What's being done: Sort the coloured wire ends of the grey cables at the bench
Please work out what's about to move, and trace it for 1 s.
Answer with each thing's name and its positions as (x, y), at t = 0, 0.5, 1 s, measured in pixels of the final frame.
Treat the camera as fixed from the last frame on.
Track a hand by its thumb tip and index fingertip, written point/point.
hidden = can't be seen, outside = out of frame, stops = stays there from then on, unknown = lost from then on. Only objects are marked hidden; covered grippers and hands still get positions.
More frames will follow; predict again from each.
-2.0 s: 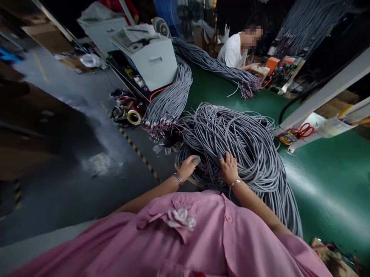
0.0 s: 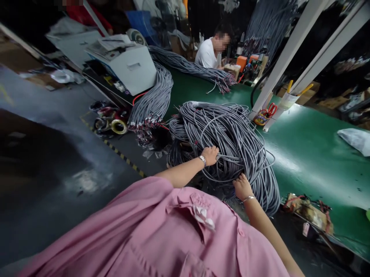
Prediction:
left hand: (218, 159)/(218, 156) (215, 179)/(213, 177) (196, 102)/(194, 100)
right hand: (235, 185)/(234, 185) (242, 189)/(237, 187) unknown

